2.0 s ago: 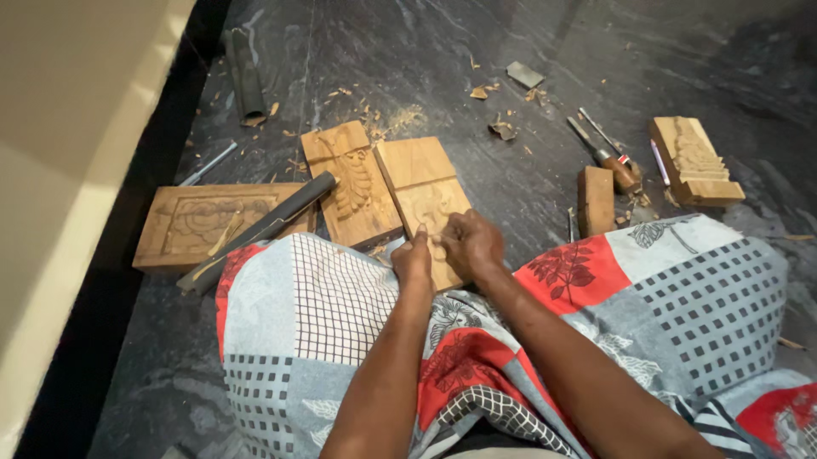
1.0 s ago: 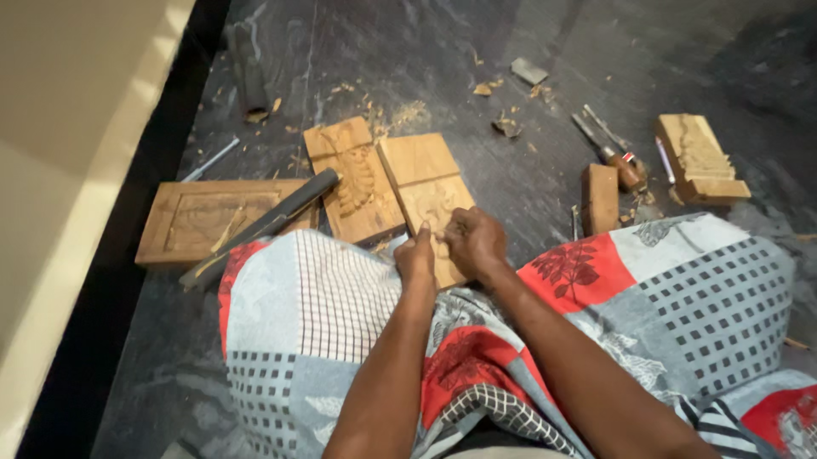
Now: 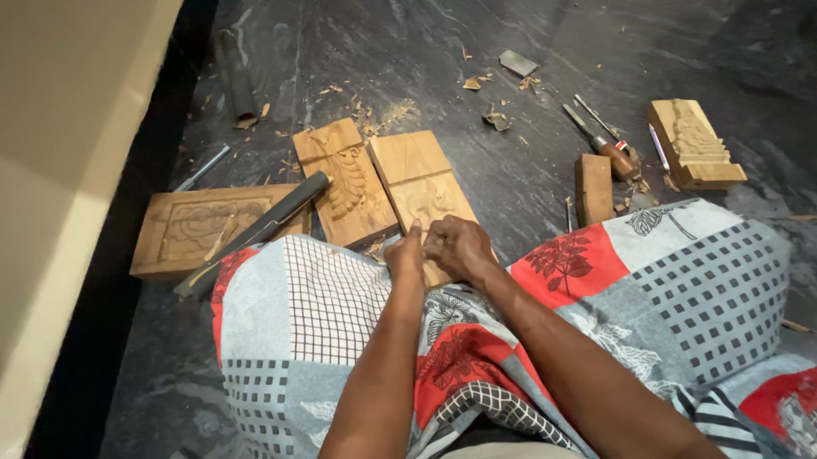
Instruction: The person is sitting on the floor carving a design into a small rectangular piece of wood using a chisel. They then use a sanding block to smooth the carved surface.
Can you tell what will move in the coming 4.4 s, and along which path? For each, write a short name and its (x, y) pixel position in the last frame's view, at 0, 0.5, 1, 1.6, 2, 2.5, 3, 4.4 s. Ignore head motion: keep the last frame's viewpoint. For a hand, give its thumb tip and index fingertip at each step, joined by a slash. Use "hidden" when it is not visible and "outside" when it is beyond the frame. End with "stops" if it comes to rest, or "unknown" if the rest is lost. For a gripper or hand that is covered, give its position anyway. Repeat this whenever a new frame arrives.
light wooden block with shallow carving and groove: (426, 208) (426, 207) (433, 211) (439, 228) (408, 229) (412, 276) (405, 252) (413, 250)
small folded piece of sandpaper: (426, 240) (447, 243) (423, 247) (448, 211) (420, 216) (382, 237) (368, 231) (364, 239)
left hand: (418, 223)/(422, 243) (417, 221)/(419, 245) (417, 224)/(422, 236) (417, 226)/(409, 239) (395, 261)/(383, 237) (354, 282)/(366, 248) (357, 264)/(355, 233) (359, 259)/(359, 231)
right hand: (429, 251)/(436, 246) (438, 250)/(446, 246) (423, 250)/(425, 241) (447, 207)/(453, 213) (416, 216)/(428, 218) (377, 235)/(385, 242) (365, 232)/(373, 240) (355, 232)/(366, 239)

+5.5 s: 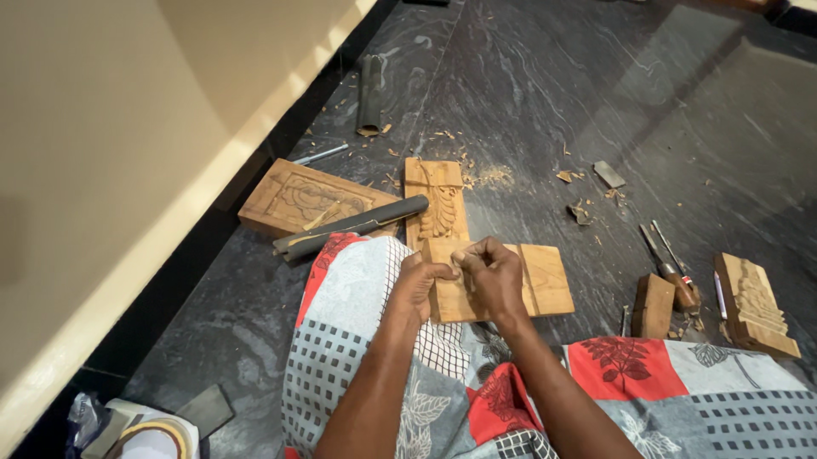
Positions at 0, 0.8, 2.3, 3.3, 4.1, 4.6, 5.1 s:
light wooden block with shallow carving and groove: (499, 280) (504, 285) (506, 287) (507, 289) (510, 296) stops
small folded piece of sandpaper: (460, 256) (464, 259) (485, 253) (468, 266) (461, 254) (455, 252) (453, 251)
right hand: (461, 252)/(465, 259) (460, 250)/(468, 262) (483, 252)/(485, 257) (468, 264)/(471, 267) (462, 250)/(467, 256) (456, 253)/(464, 260) (455, 252)/(463, 259)

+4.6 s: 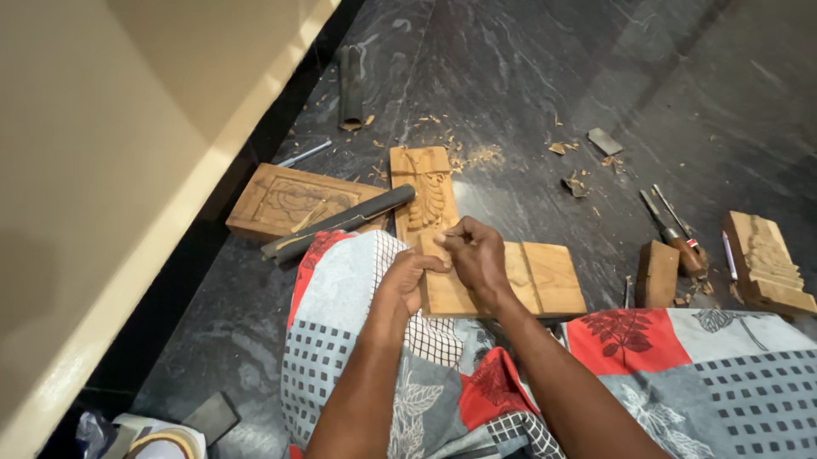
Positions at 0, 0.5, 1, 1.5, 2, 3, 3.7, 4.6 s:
light wooden block with shallow carving and groove: (500, 275) (501, 277) (506, 275) (503, 279) (500, 276) (492, 261) (494, 263) (498, 268)
small folded piece of sandpaper: (442, 237) (440, 236) (459, 245) (455, 251) (458, 247) (447, 238) (443, 226) (452, 243)
right hand: (443, 238)/(451, 244) (442, 238)/(450, 243) (454, 244)/(463, 250) (459, 250)/(466, 254) (457, 246)/(465, 253) (443, 235)/(454, 245) (445, 226)/(456, 235) (451, 242)/(461, 247)

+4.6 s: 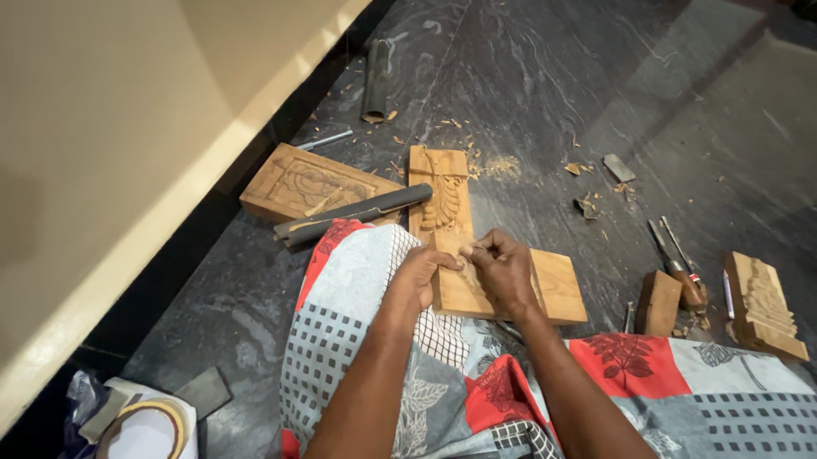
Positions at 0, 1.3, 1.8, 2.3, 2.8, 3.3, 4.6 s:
light wooden block with shallow carving and groove: (508, 280) (503, 279) (499, 276) (509, 273) (502, 263) (493, 254) (498, 252)
small folded piece of sandpaper: (467, 250) (466, 246) (462, 236) (470, 239) (505, 234) (464, 241) (461, 224)
left hand: (457, 264)/(465, 247) (456, 260)/(463, 243) (453, 253)/(458, 238) (453, 251)/(464, 232) (462, 260)/(464, 232) (456, 253)/(455, 227) (455, 254)/(457, 227)
right hand: (467, 248)/(476, 255) (464, 242)/(470, 249) (461, 240)/(470, 244) (466, 238)/(474, 241) (503, 234)/(509, 243) (463, 240)/(469, 245) (456, 230)/(467, 233)

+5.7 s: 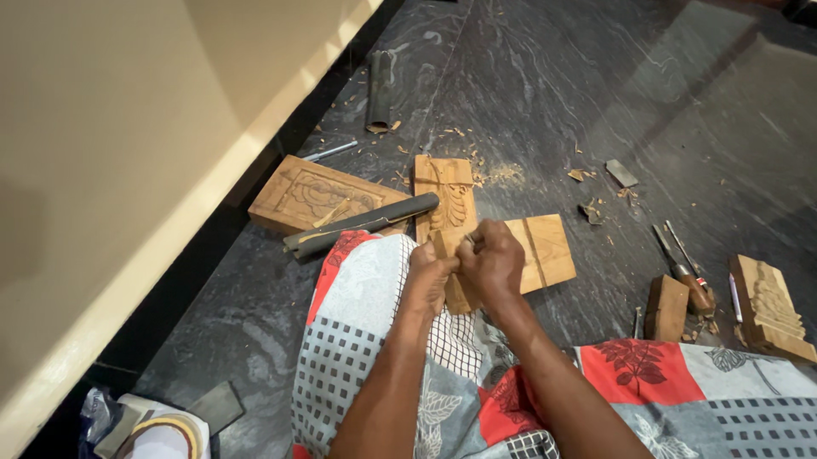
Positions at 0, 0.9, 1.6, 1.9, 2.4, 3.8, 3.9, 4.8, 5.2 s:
small folded piece of sandpaper: (470, 238) (472, 233) (477, 238) (470, 232) (507, 244) hidden hidden (499, 240) (471, 236)
right hand: (465, 240)/(476, 243) (471, 237)/(479, 242) (470, 242)/(477, 250) (470, 241)/(477, 247) (514, 240)/(516, 244) (469, 240)/(476, 242) (466, 241)/(473, 242) (500, 239)/(501, 242) (467, 241)/(475, 241)

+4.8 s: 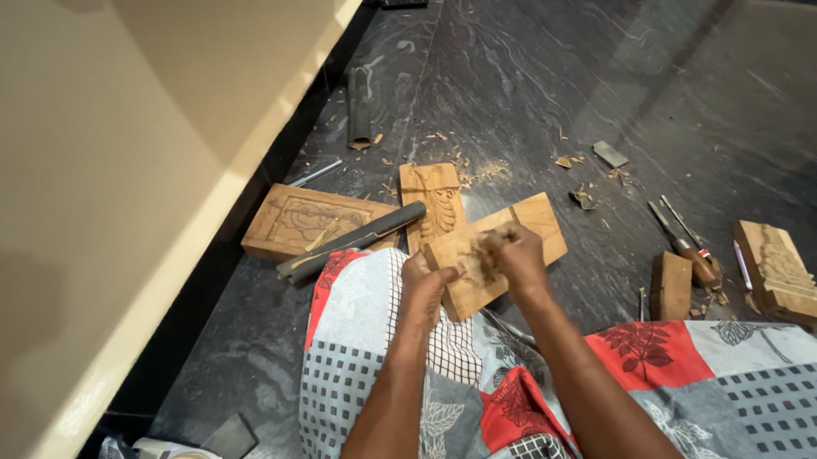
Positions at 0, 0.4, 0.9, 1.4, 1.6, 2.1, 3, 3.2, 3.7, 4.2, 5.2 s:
light wooden block with shallow carving and groove: (497, 254) (493, 252) (498, 251) (499, 259) (509, 264) (523, 289) stops
small folded piece of sandpaper: (486, 238) (457, 239) (506, 250) (547, 260) (541, 255) (494, 259) (471, 264) (470, 256) (509, 256) (505, 257) (488, 260)
left hand: (456, 274)/(454, 246) (454, 261)/(453, 242) (454, 266)/(456, 245) (452, 266)/(451, 248) (457, 270)/(457, 252) (461, 279)/(467, 261) (461, 280)/(466, 259) (462, 281)/(466, 258) (453, 256)/(461, 252) stops
right hand: (488, 237)/(489, 241) (453, 245)/(461, 243) (462, 235)/(467, 239) (545, 259)/(545, 262) (543, 257)/(549, 259) (493, 263)/(494, 263) (477, 269)/(478, 265) (480, 252)/(481, 249) (508, 257)/(510, 262) (504, 257)/(506, 261) (486, 259)/(486, 262)

